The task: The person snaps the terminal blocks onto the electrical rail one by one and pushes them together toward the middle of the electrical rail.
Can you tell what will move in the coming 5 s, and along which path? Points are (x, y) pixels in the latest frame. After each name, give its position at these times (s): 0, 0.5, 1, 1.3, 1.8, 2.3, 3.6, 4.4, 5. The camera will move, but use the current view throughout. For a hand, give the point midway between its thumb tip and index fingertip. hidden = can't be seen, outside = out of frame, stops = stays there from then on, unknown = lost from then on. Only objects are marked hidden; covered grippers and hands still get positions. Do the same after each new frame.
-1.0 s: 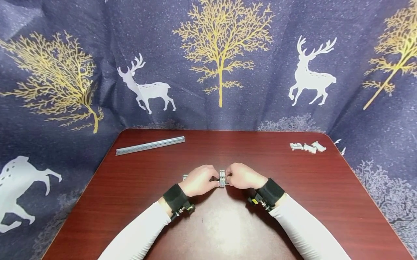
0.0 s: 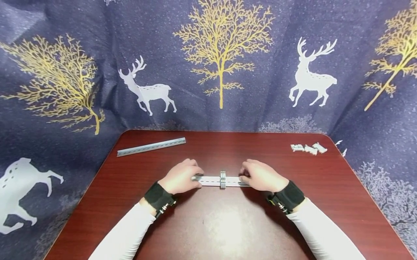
slotted metal DIN rail: (222, 181) (222, 181) (222, 180) (222, 174) (224, 162) (224, 151) (223, 140) stops
gray terminal block: (221, 180) (221, 180) (221, 179) (220, 172) (222, 160) (222, 149) (221, 138) stops
gray terminal block: (223, 180) (223, 180) (223, 179) (222, 172) (223, 160) (224, 149) (222, 138) stops
gray terminal block: (225, 180) (225, 180) (225, 179) (224, 172) (225, 160) (225, 149) (223, 138) stops
left hand: (201, 182) (188, 183) (188, 183) (187, 177) (191, 163) (192, 153) (198, 146) (196, 140) (182, 141)
right hand: (241, 178) (254, 186) (258, 183) (256, 176) (254, 165) (251, 152) (247, 141) (246, 138) (250, 139)

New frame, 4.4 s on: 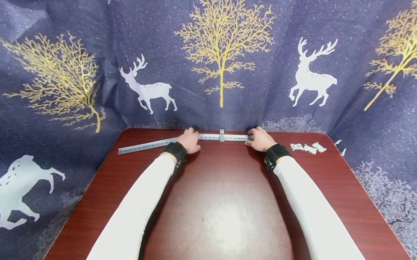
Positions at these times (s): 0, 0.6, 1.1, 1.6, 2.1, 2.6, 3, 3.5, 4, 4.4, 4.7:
slotted metal DIN rail: (152, 145) (152, 145) (152, 145) (152, 145) (152, 145) (152, 145) (152, 146) (155, 150) (158, 152) (162, 154) (166, 157)
left hand: (197, 138) (183, 139) (171, 143) (152, 146) (143, 148) (143, 149) (142, 150) (142, 153) (146, 162) (149, 165) (153, 167)
right hand: (246, 137) (250, 138) (247, 144) (242, 147) (226, 155) (206, 157) (197, 158) (197, 161) (196, 161) (201, 160) (202, 159)

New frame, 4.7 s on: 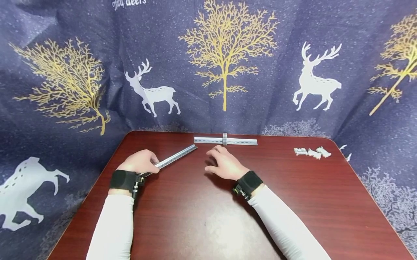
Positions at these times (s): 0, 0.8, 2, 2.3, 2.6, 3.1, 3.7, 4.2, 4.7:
slotted metal DIN rail: (169, 160) (192, 168) (217, 180) (221, 181) (225, 183) (226, 188) (228, 191) stops
left hand: (156, 169) (173, 175) (195, 184) (194, 185) (194, 186) (192, 189) (192, 191) stops
right hand: (205, 162) (211, 164) (240, 184) (243, 186) (247, 188) (249, 192) (254, 197) (255, 199) (254, 194)

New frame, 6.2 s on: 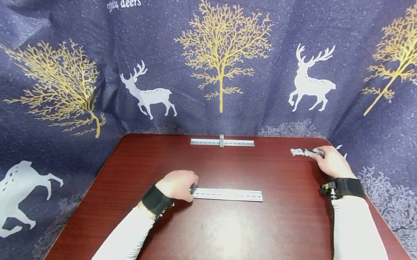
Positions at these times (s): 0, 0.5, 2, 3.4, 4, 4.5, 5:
gray terminal block: (319, 152) (320, 152) (315, 147) (250, 155) (229, 172) (224, 179) (223, 179)
left hand: (189, 195) (188, 195) (190, 196) (214, 177) (218, 177) stops
right hand: (316, 152) (323, 160) (319, 149) (252, 159) (232, 176) (226, 183) (226, 182)

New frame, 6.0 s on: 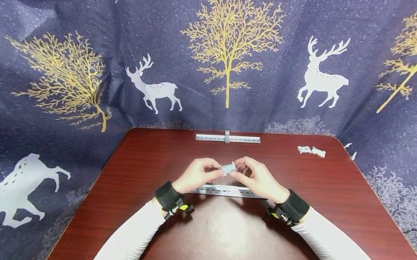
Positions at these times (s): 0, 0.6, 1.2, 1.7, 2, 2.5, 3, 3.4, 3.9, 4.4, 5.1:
gray terminal block: (229, 169) (231, 172) (231, 172) (231, 171) (230, 174) (220, 182) (214, 187) stops
left hand: (223, 174) (224, 176) (226, 178) (225, 180) (211, 183) (201, 192) stops
right hand: (232, 171) (232, 176) (231, 173) (231, 171) (228, 173) (219, 182) (216, 184) (213, 185) (214, 186) stops

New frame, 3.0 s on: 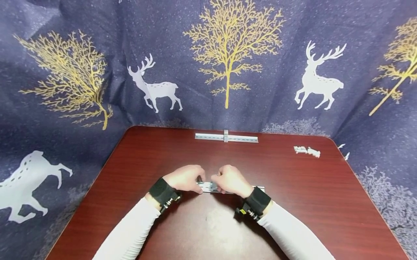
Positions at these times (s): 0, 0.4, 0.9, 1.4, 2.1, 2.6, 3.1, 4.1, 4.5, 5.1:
right hand: (216, 182) (213, 184) (213, 185) (214, 186) (214, 188) (213, 187) (213, 187) (225, 170) (242, 154) (272, 142)

